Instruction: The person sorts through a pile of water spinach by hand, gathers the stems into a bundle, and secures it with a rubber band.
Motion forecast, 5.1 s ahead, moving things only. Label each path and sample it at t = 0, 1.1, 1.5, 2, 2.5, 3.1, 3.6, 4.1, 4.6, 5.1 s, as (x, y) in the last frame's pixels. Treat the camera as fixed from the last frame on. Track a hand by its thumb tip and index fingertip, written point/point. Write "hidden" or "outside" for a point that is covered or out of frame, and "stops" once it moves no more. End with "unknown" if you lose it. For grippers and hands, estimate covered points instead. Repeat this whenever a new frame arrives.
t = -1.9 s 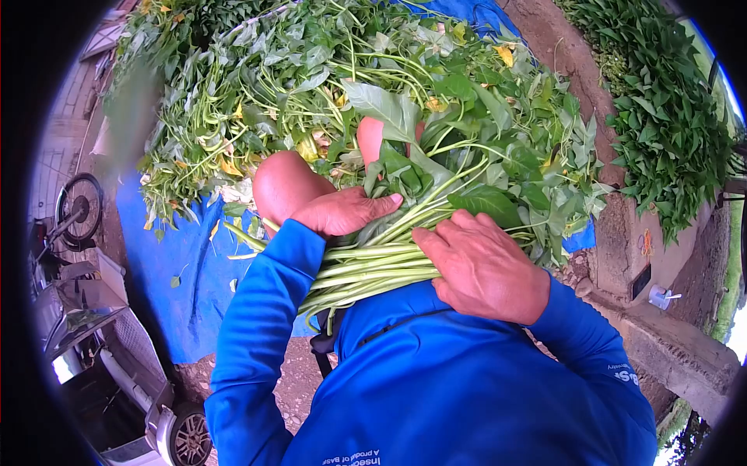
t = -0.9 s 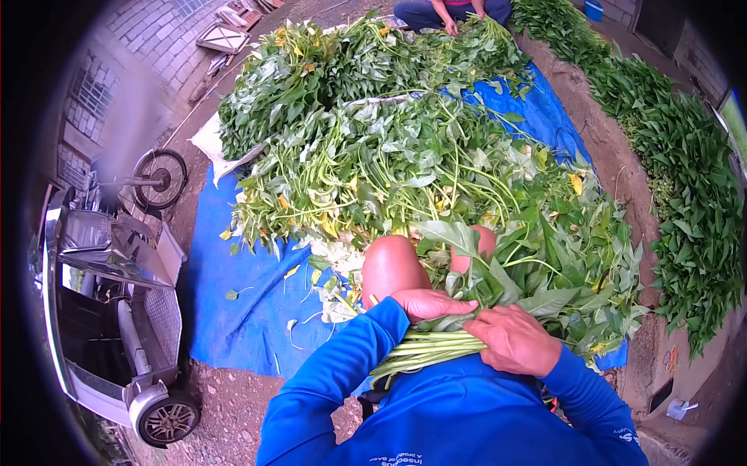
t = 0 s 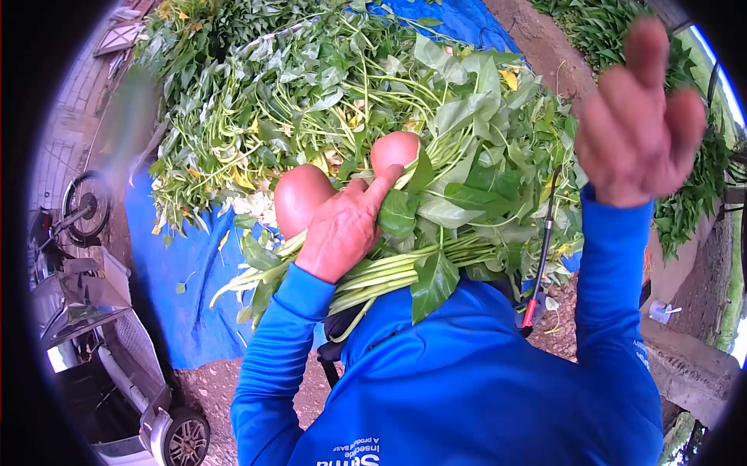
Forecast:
bundle of water spinach: (409, 239) (387, 233) (384, 246) (410, 232) (432, 233) (437, 245) (407, 240) (389, 228) (386, 238) (362, 183)
left hand: (373, 218)/(395, 166) (348, 249)/(343, 203) (343, 256)/(337, 210) (370, 245)/(367, 210) (375, 256)/(374, 218) (398, 291)/(390, 247) (336, 336)/(313, 289) (283, 266)/(290, 228) (290, 286)/(259, 239) (299, 241)/(302, 116)
right hand: (653, 140)/(542, 42) (489, 221)/(428, 160) (386, 235)/(351, 189) (445, 215)/(409, 181) (479, 189)/(445, 169) (580, 115)/(580, 94) (358, 320)/(334, 276) (355, 257)/(333, 226) (360, 255)/(336, 213) (338, 197)/(296, 119)

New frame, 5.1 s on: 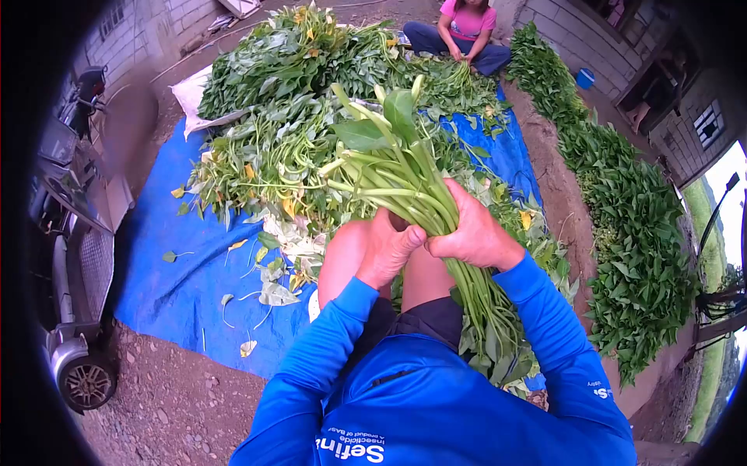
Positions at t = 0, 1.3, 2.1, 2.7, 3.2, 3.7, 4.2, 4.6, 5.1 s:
bundle of water spinach: (453, 239) (417, 326) (410, 300) (405, 300) (392, 289) (408, 288) (386, 283) (385, 287) (366, 281)
left hand: (431, 246)/(428, 186) (443, 335)/(453, 315) (427, 308)/(434, 287) (418, 308)/(427, 286) (399, 286)/(410, 271) (427, 279)/(427, 265) (409, 248)/(405, 254) (400, 250)/(405, 239) (375, 253)/(386, 238)
right hand: (431, 242)/(423, 186) (504, 283)/(501, 271) (517, 292)/(513, 288) (479, 274)/(482, 256) (472, 267)/(443, 249) (429, 217)/(430, 208) (416, 236)/(414, 241) (409, 228)/(408, 229) (399, 231)/(399, 242)

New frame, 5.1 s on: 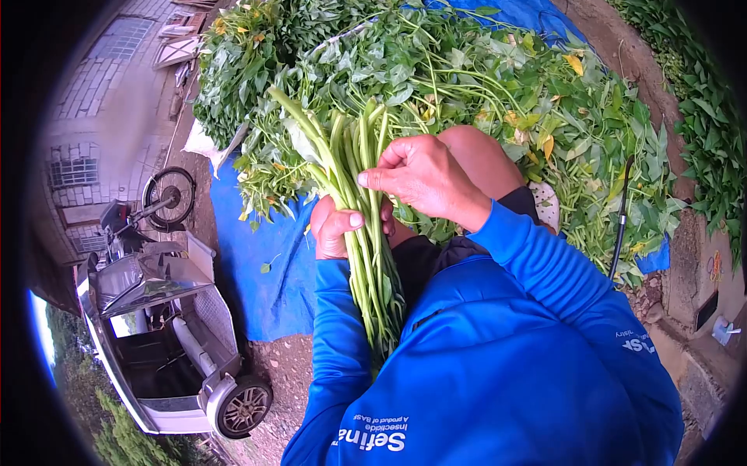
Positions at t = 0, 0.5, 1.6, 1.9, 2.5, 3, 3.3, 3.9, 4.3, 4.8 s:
bundle of water spinach: (368, 245) (364, 246) (402, 234) (418, 237) (406, 238) (243, 280) (164, 309) (454, 227) (520, 201) (508, 207)
sickle with black and red handle: (622, 223) (622, 223) (622, 223) (622, 223) (622, 223) (628, 228) (631, 231) (637, 237) (669, 208) (615, 203)
left hand: (354, 217)/(377, 183) (354, 218)/(369, 187) (437, 222)/(432, 190) (469, 225)/(442, 180) (461, 225)/(421, 159) (218, 249)/(222, 205) (104, 316)/(94, 279) (475, 232)/(483, 196) (561, 204)/(567, 174) (551, 212)/(554, 184)
right hand: (368, 179)/(384, 184) (360, 148)/(373, 143) (379, 158)/(398, 112) (397, 149)/(406, 102) (392, 136)/(390, 118) (359, 160)/(346, 117) (612, 171)/(615, 172) (636, 217)/(640, 208) (657, 232)/(653, 199) (609, 224)/(610, 197)

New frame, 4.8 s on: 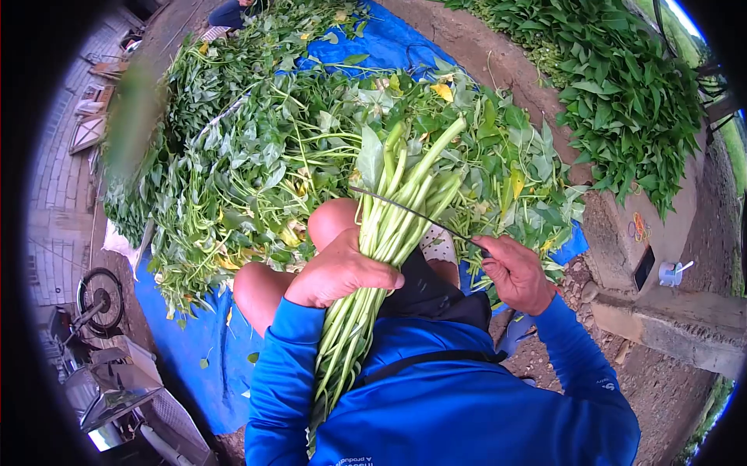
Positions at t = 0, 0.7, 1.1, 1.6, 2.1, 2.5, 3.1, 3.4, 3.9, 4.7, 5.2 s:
bundle of water spinach: (362, 291) (299, 313) (299, 344) (224, 369) (227, 385) (233, 373) (233, 373) (200, 383) (152, 428) (181, 429) (186, 426)
sickle with black and red handle: (479, 247) (517, 195) (521, 210) stops
single water spinach stem: hidden hidden hidden hidden hidden hidden hidden hidden hidden (160, 425) (132, 408)
left hand: (405, 284)/(406, 251) (309, 294)/(329, 239) (299, 322)/(326, 272) (233, 368)/(232, 307) (202, 376)/(215, 323) (206, 349)/(213, 308) (232, 366)/(234, 318) (181, 402)/(163, 305) (124, 426)/(101, 378) (163, 428)/(135, 381) (170, 427)/(146, 376)
right hand: (482, 264)/(476, 239) (500, 199)/(508, 184) (279, 287)/(263, 186) (135, 323)/(139, 235) (193, 333)/(198, 329) (192, 329)/(190, 321) (172, 342)/(168, 245) (131, 314)/(120, 250) unknown

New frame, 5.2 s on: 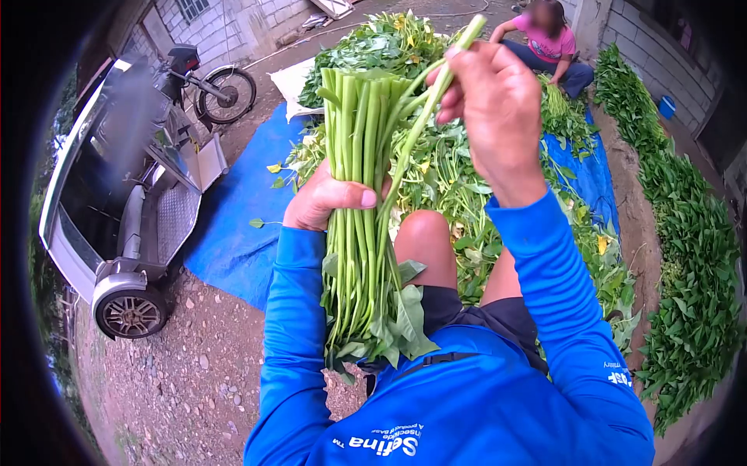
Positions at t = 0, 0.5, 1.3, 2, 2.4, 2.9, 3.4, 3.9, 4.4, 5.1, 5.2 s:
bundle of water spinach: (360, 221) (282, 255) (497, 290) (509, 290) (493, 287) (520, 296) (515, 296) (515, 301) (503, 290) (532, 299) (522, 304)
single water spinach stem: (409, 146) (401, 29) hidden hidden hidden hidden hidden hidden hidden hidden hidden
left hand: (370, 200)/(386, 158) (265, 208)/(277, 178) (518, 299)/(524, 282) (517, 299)/(522, 288) (505, 286)/(506, 275) (527, 311)/(522, 297) (522, 310)/(521, 297) (523, 319)/(528, 302) (532, 295)/(514, 254) (534, 259)/(528, 260) (531, 270)/(527, 269)
right hand: (451, 51)/(446, 56) outside (572, 284)/(563, 238) (565, 251)/(558, 251) (601, 338)/(606, 327) (632, 422)/(632, 423) (658, 425)/(656, 428) (555, 314)/(545, 291) (527, 266)/(524, 250) (547, 289)/(547, 266) (539, 298)/(543, 276)

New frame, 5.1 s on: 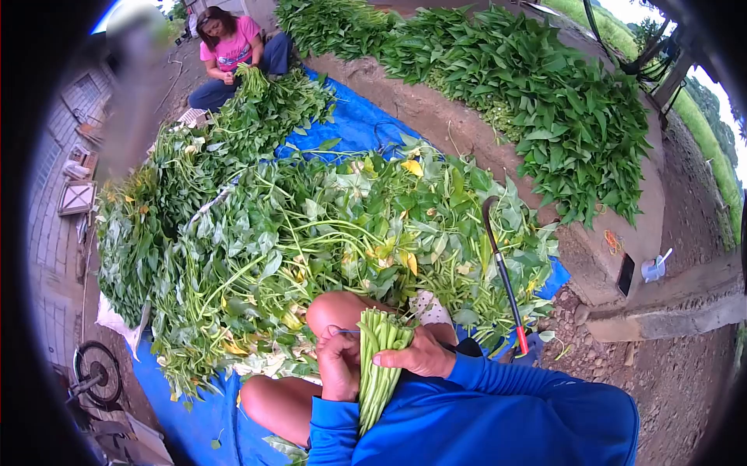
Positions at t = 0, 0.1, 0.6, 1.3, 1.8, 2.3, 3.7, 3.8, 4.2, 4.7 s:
bundle of water spinach: (377, 379) (378, 382) (385, 383) (377, 420) (368, 405) (360, 401) (340, 389) (332, 391) (341, 399) (335, 417)
blue rubber band: (345, 331) (346, 329) (388, 301) (331, 354) (369, 362) (370, 358) (342, 357) (330, 358) (336, 368) (329, 390)
left hand: (345, 331)/(341, 341) (358, 332)/(352, 340) (362, 309)/(374, 340) (399, 359)/(402, 348) (328, 361)/(362, 378) (383, 397)/(365, 370) (360, 379)/(351, 354) (348, 382)/(341, 356) (362, 396)/(351, 367) (353, 422)/(352, 393)
right hand: (378, 361)/(361, 327) (384, 365)/(371, 326) (463, 301)/(416, 299) (356, 376)/(329, 362) (424, 302)/(391, 348) (431, 294)/(425, 287) (404, 283)/(398, 270) (388, 314)/(378, 303) (331, 311)/(330, 309) (320, 334)/(310, 324)

